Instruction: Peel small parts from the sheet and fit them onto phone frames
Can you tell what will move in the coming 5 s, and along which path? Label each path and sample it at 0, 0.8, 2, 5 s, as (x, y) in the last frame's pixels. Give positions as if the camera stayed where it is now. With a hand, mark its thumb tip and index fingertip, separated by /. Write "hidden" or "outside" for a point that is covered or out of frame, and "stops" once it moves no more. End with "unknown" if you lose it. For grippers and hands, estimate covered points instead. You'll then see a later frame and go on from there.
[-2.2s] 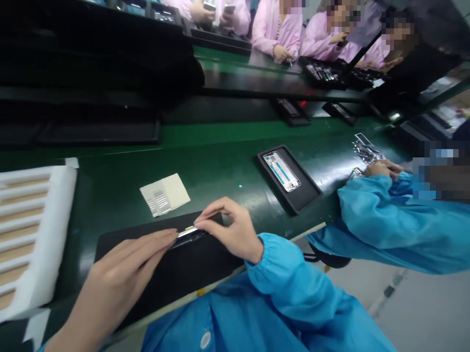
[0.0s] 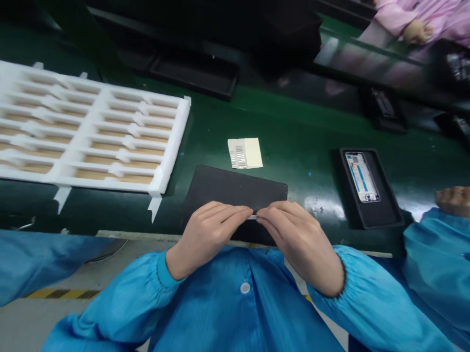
phone frame with blue strips: (252, 217) (253, 221) (267, 212) hidden
right hand: (264, 220)/(256, 219) (270, 231)/(258, 225) (285, 212)/(281, 202) (357, 180)/(385, 171)

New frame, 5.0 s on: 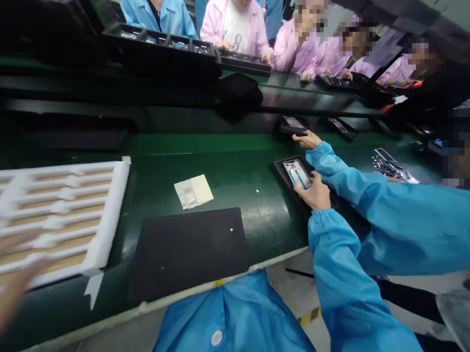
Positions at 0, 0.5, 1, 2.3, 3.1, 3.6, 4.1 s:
phone frame with blue strips: (297, 176) (221, 216) (164, 229) (169, 239) (172, 233) (197, 233) (210, 239)
shallow black tray: (303, 184) (303, 184) (230, 138) (154, 137) stops
right hand: (296, 186)/(312, 172) (263, 217)/(275, 197) (232, 159)/(235, 157) (186, 188)/(186, 193) (217, 215)/(213, 217) (218, 235)/(221, 233) (231, 235)/(226, 237)

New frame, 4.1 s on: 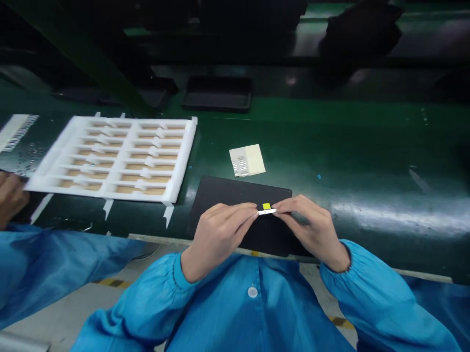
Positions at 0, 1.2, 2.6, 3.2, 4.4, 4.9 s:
phone frame with blue strips: (264, 212) (238, 207) (235, 213) (237, 216) (67, 194) (71, 181)
left hand: (254, 217)/(257, 213) (240, 187)/(243, 191) (219, 218)/(226, 214) (217, 221)/(225, 217) (37, 190)/(42, 188) unknown
right hand: (279, 214)/(274, 214) (234, 159)/(234, 164) (236, 212)/(232, 211) (245, 224)/(229, 217) unknown

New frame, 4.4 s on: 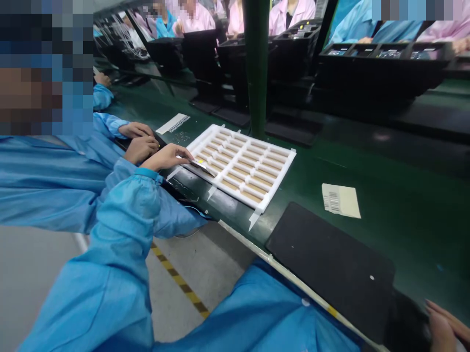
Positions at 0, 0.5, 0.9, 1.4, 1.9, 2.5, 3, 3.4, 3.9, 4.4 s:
phone frame with blue strips: hidden hidden hidden hidden hidden hidden outside outside (404, 244) (335, 227)

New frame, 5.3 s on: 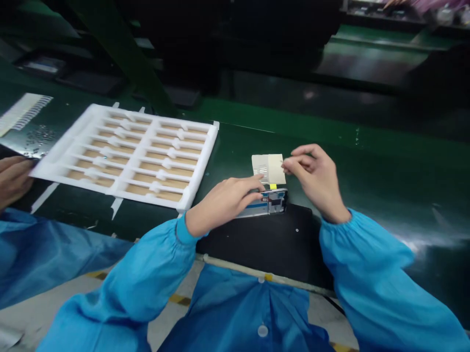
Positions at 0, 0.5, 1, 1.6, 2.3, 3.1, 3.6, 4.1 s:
phone frame with blue strips: (257, 203) (268, 218) (276, 215) (277, 215) (265, 213) (248, 206) (245, 224) (240, 229)
left hand: (262, 196)/(265, 195) (269, 225)/(271, 211) (266, 215)/(271, 211) (264, 218)/(273, 214) (259, 209)/(270, 205) (255, 194)/(263, 191) (243, 222)/(248, 213) (237, 225)/(244, 223)
right hand: (284, 161)/(292, 158) (279, 215)/(289, 213) (285, 215)/(287, 215) (289, 216)/(273, 213) (258, 165)/(257, 169) (270, 158)/(277, 159) (266, 224)/(267, 223) (257, 225)/(255, 228)

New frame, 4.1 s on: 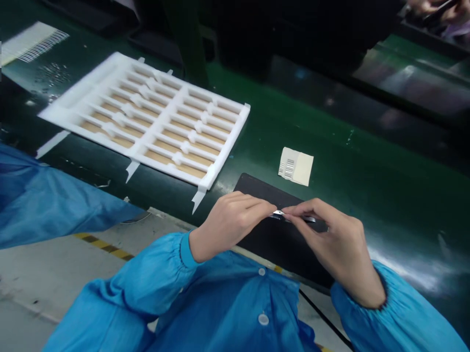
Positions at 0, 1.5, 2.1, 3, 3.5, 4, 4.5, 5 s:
phone frame with blue strips: (278, 215) (285, 221) (283, 225) (282, 222) (281, 224) (284, 244) (288, 246) (289, 246)
left hand: (268, 212)/(274, 211) (266, 222)/(280, 219) (263, 224)/(281, 219) (272, 224)/(280, 221) (273, 223)/(277, 218) (275, 233)/(278, 223) (272, 235)/(282, 230) (271, 231)/(276, 231)
right hand: (291, 215)/(289, 217) (302, 227)/(296, 221) (299, 235)/(289, 229) (290, 225)/(290, 224) (288, 221)/(295, 213) (298, 230)/(313, 215) (294, 226)/(297, 210) (294, 224)/(297, 210)

